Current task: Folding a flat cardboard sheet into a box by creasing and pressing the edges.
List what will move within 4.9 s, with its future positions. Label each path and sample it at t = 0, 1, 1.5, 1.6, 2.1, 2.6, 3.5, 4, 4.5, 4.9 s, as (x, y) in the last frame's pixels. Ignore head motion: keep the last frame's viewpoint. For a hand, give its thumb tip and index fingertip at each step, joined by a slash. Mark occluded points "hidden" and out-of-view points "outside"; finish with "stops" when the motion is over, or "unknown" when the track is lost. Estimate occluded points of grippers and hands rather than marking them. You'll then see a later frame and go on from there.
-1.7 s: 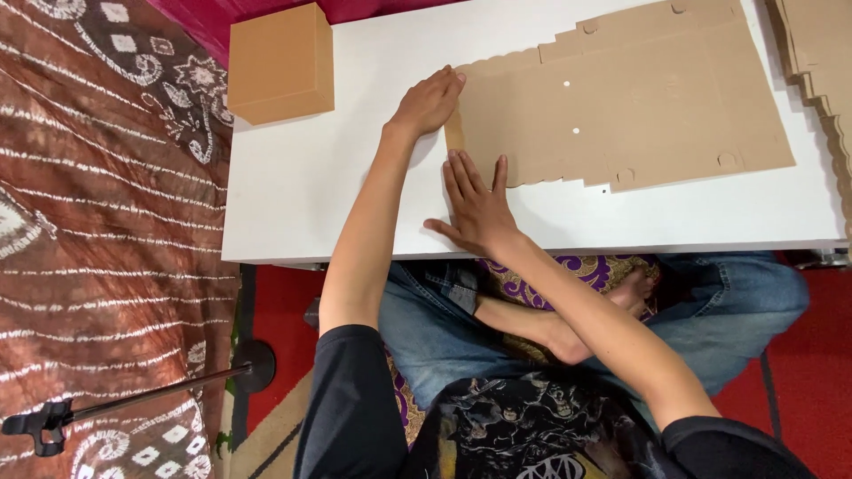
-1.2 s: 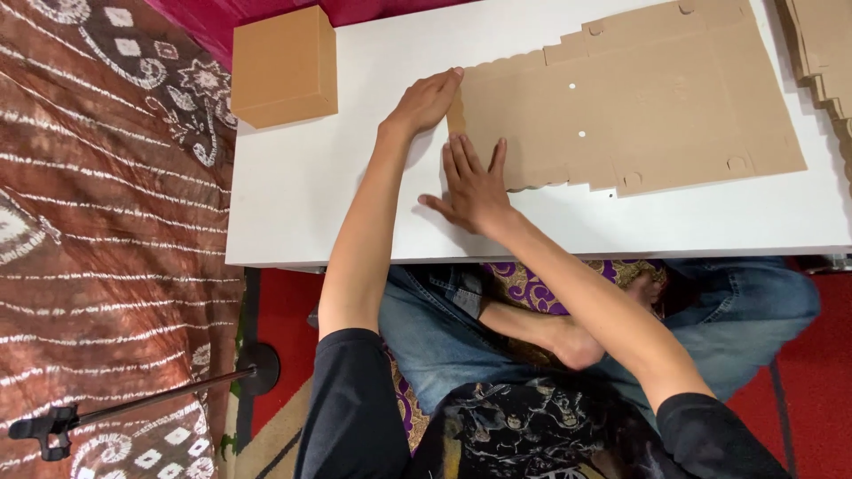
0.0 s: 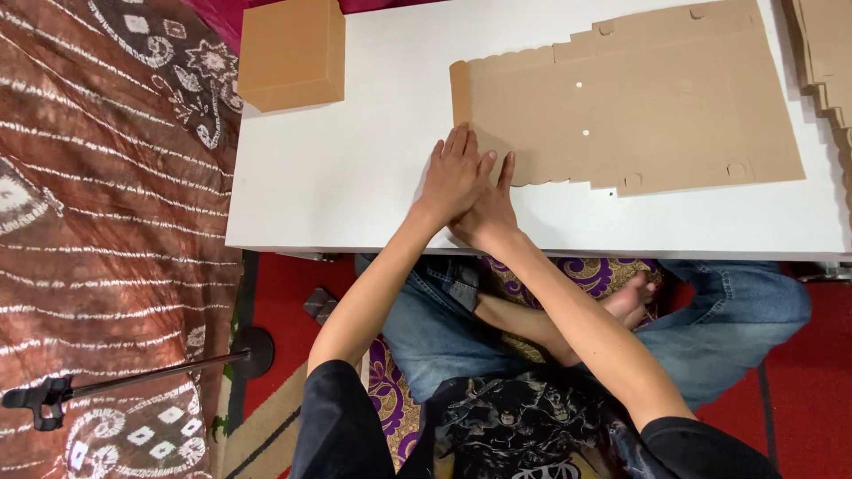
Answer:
left hand: (495, 152)/(474, 135) (474, 58)/(475, 88) (478, 75)/(479, 78) (486, 100)/(472, 79) (490, 149)/(473, 133) (470, 79)/(466, 88) (470, 80)/(470, 79) (498, 165)/(474, 138) (486, 117)/(468, 94) (440, 101)/(463, 79)
right hand: (446, 213)/(446, 164) (425, 127)/(436, 97) (427, 214)/(453, 160) (427, 213)/(454, 159) (441, 215)/(443, 167) (427, 208)/(452, 157) (425, 218)/(452, 160) (436, 235)/(445, 179) (429, 228)/(454, 173) (440, 218)/(453, 166)

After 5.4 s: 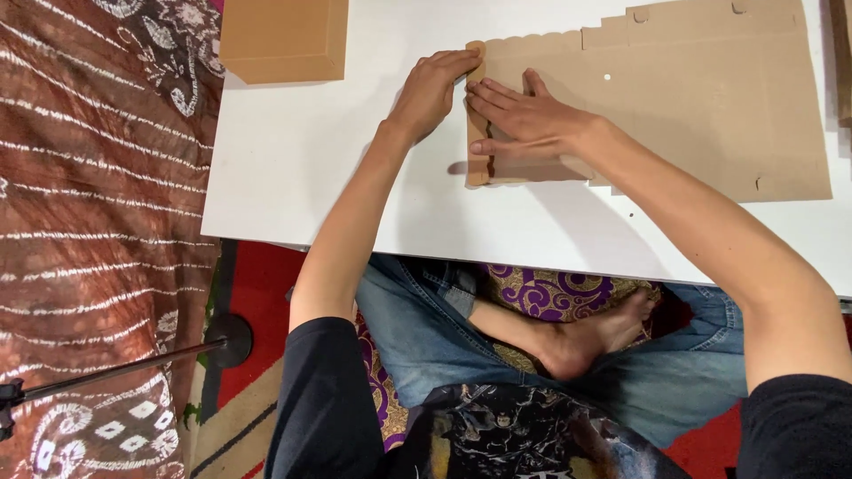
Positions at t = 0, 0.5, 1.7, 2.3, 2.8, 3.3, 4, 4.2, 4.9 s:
flat cardboard box blank: (652, 105) (649, 121) (652, 129) (648, 131) (654, 133) (652, 129) (645, 125) stops
left hand: (441, 81)/(479, 59) (443, 81)/(479, 59) (457, 90)/(481, 68) (454, 91)/(481, 70) (456, 152)/(486, 120) (447, 156)/(479, 125) (445, 106)/(473, 75) stops
right hand: (470, 152)/(467, 94) (470, 214)/(451, 144) (470, 215)/(448, 153) (471, 226)/(454, 153) (476, 258)/(459, 192) (477, 264)/(457, 195) (471, 184)/(459, 120) (470, 166)/(463, 96) (483, 264)/(451, 198)

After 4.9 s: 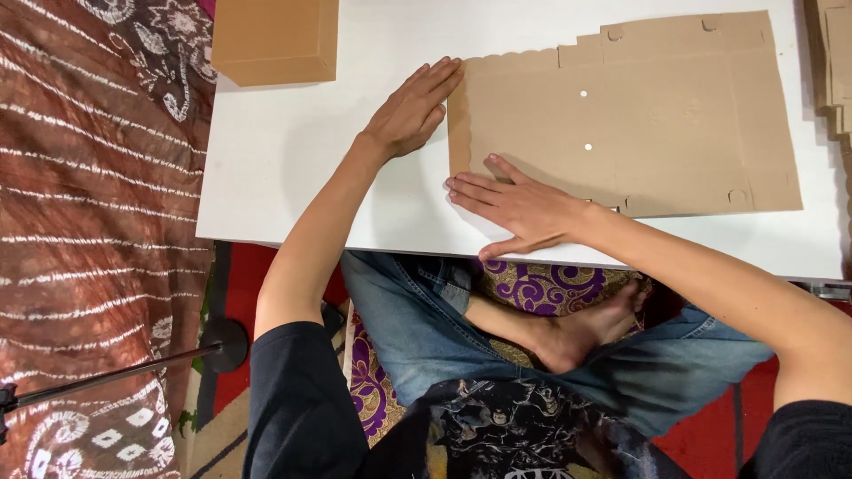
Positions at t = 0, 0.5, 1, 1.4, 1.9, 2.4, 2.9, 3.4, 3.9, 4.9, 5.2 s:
left hand: (435, 104)/(463, 73) (437, 102)/(460, 65) (437, 103)/(463, 69) (438, 105)/(465, 69) (442, 103)/(465, 66) (442, 103)/(465, 68) (439, 191)/(476, 162) (431, 137)/(470, 100) (434, 101)/(470, 68) (437, 106)/(472, 73) (438, 166)/(476, 136)
right hand: (480, 258)/(448, 194) (454, 164)/(442, 92) (471, 255)/(442, 183) (464, 217)/(438, 155) (456, 165)/(443, 94) (475, 263)/(445, 191) (475, 265)/(450, 199) (478, 267)/(448, 196) (467, 214)/(443, 155) (465, 251)/(443, 186) (464, 249)/(445, 187)

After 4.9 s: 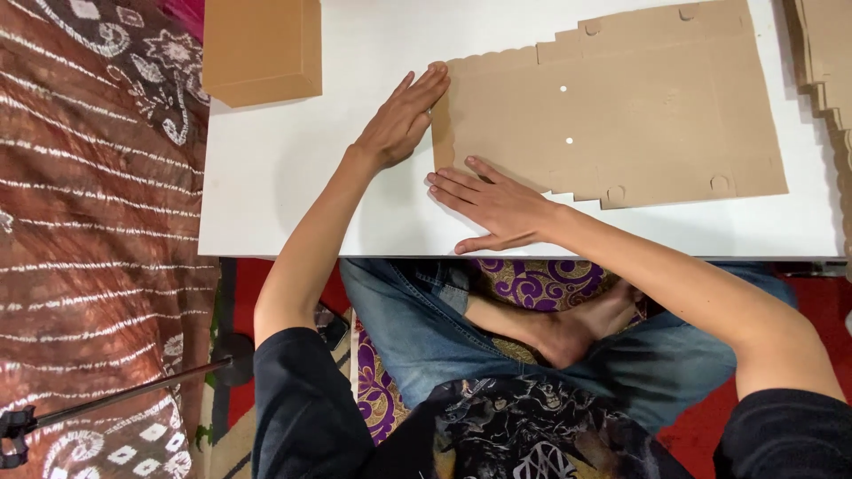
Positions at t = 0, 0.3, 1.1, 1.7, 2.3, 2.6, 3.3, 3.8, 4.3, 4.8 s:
left hand: (418, 113)/(450, 78) (424, 171)/(459, 139) (411, 108)/(444, 75) (416, 110)/(443, 70) (414, 111)/(444, 75) (429, 156)/(455, 119) (415, 103)/(446, 68) (416, 100)/(444, 68) (413, 102)/(443, 67) (430, 158)/(455, 123)
right hand: (455, 252)/(429, 190) (454, 251)/(432, 191) (458, 254)/(431, 186) (448, 165)/(431, 101) (462, 261)/(432, 196) (459, 258)/(432, 196) (461, 258)/(432, 192) (443, 159)/(429, 96) (455, 244)/(428, 175) (453, 249)/(429, 185)

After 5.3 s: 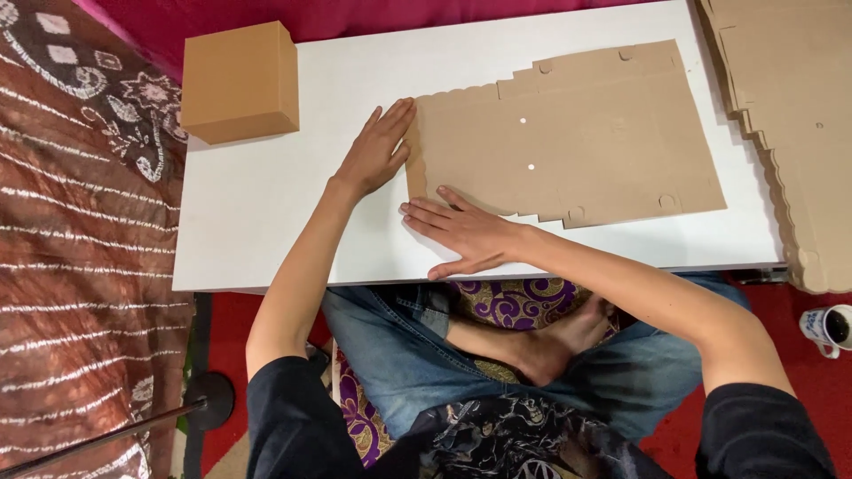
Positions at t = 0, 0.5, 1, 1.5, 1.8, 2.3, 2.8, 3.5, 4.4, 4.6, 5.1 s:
left hand: (406, 143)/(416, 109) (396, 130)/(414, 105) (397, 132)/(414, 105) (399, 127)/(413, 101) (396, 129)/(415, 103) (407, 162)/(414, 134) (421, 172)/(417, 144) (383, 130)/(411, 103) (384, 131)/(411, 104) (385, 131)/(410, 102) (383, 127)/(408, 96)
right hand: (426, 280)/(405, 223) (413, 206)/(394, 154) (426, 279)/(395, 219) (407, 182)/(398, 124) (415, 221)/(399, 162) (416, 268)/(402, 213) (415, 273)/(407, 218) (416, 205)/(398, 154) (431, 267)/(399, 216) (420, 224)/(397, 172) (405, 177)/(394, 116)

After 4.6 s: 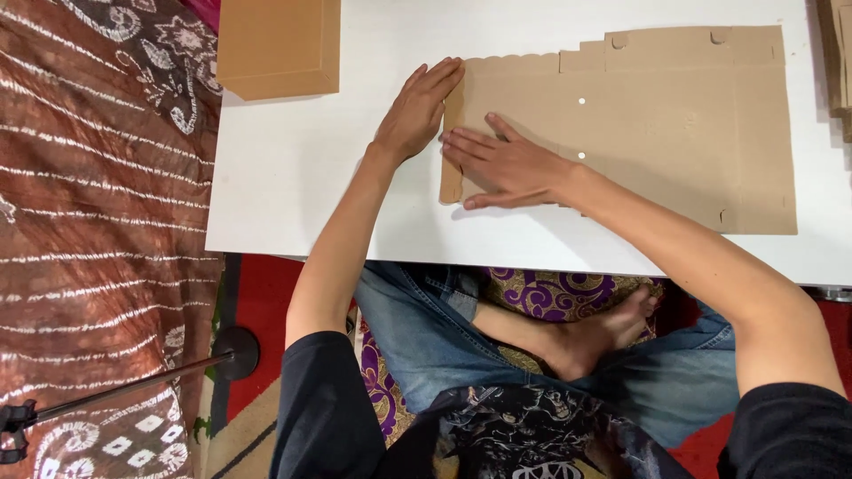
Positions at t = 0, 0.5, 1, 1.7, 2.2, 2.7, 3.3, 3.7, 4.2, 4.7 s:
left hand: (430, 99)/(462, 69) (430, 96)/(461, 62) (430, 100)/(461, 67) (447, 199)/(462, 163) (444, 100)/(458, 66) (440, 81)/(456, 62) (438, 85)/(454, 60) (437, 122)/(460, 83) (439, 174)/(463, 149) (432, 96)/(460, 71)
right hand: (462, 208)/(441, 147) (451, 154)/(444, 84) (464, 259)/(438, 190) (462, 266)/(441, 204) (464, 266)/(441, 200) (456, 168)/(448, 101) (455, 239)/(437, 168) (463, 259)/(439, 197) stops

